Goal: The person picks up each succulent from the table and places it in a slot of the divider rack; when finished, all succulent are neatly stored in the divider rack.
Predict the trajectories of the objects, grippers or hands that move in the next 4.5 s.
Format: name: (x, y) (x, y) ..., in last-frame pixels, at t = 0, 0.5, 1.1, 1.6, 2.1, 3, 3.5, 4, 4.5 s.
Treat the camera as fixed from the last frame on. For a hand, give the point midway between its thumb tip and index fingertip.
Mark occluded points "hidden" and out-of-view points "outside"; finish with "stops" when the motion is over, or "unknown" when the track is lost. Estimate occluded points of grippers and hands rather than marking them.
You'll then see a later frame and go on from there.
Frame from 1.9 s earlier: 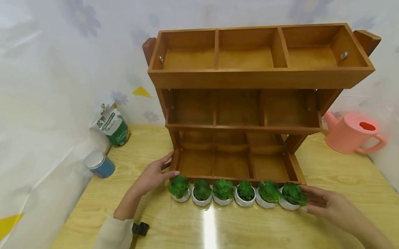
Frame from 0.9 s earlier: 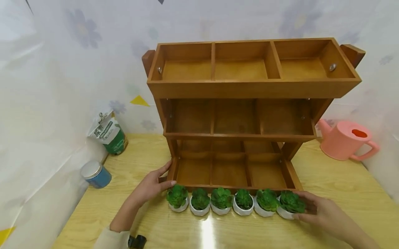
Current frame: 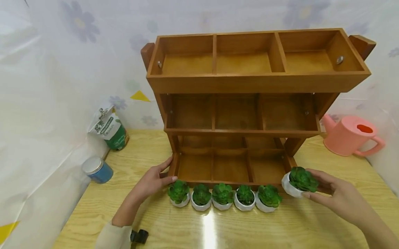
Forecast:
dark green succulent in white pot: (299, 182) (291, 171) (279, 164) (272, 164) (270, 165) stops
right hand: (306, 181) (298, 172) (285, 163) (278, 164) (275, 166) (276, 166) (281, 167) (293, 185) (287, 195)

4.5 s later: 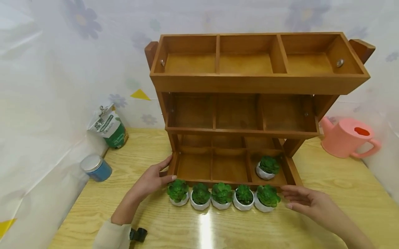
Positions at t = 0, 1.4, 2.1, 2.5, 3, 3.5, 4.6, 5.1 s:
bright green succulent in white pot: (267, 199) (267, 201) (268, 201) (273, 194) (280, 185) (273, 176) (251, 167) (242, 166)
right hand: (285, 195) (271, 201) (270, 201) (276, 194) (285, 185) (279, 175) (255, 167) (246, 164)

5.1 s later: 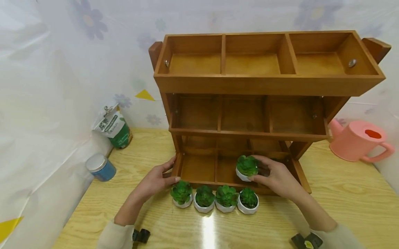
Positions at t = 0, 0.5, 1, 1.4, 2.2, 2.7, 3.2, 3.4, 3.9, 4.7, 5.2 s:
bright green succulent in white pot: (247, 168) (239, 168) (236, 169) stops
right hand: (251, 167) (242, 167) (238, 168) (236, 169) (241, 167) (265, 178) (268, 192) (267, 197) (262, 199) (255, 200) (251, 202)

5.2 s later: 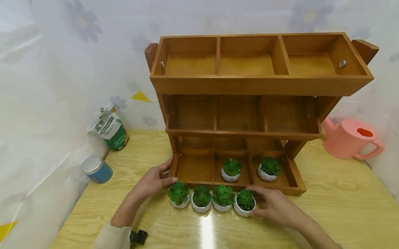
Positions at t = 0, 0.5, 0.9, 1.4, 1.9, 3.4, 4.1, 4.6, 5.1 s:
small spiky succulent in white pot: (245, 202) (247, 202) (253, 197) (258, 188) (254, 177) (218, 165) (199, 167) (194, 169) (193, 168)
right hand: (247, 201) (250, 200) (257, 196) (264, 187) (260, 177) (223, 164) (202, 165) (195, 168) (196, 167)

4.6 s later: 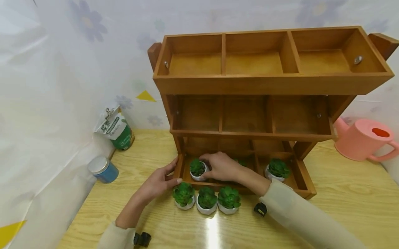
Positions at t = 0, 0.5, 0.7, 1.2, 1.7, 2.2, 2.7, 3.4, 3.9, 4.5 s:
broad-leaved succulent in white pot: (229, 199) (229, 199) (229, 199) (229, 199) (229, 199) (229, 199) (229, 199) (228, 203) (232, 202) (251, 188)
right hand: (200, 169) (201, 168) (205, 164) (239, 180) (248, 197) (239, 199) (236, 201) (229, 204) (234, 201) (255, 187)

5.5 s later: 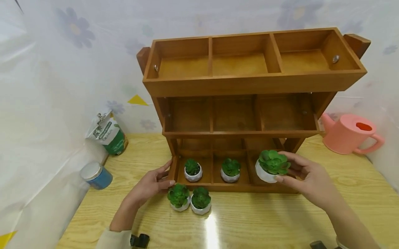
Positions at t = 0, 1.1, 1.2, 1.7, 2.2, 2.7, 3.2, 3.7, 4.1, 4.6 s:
broad-leaved succulent in white pot: (272, 166) (301, 115) (299, 114) (286, 112) (284, 114) (286, 117) stops
right hand: (278, 166) (308, 115) (307, 114) (292, 114) (290, 115) (292, 118) (307, 134) (267, 160) (226, 189) (210, 198)

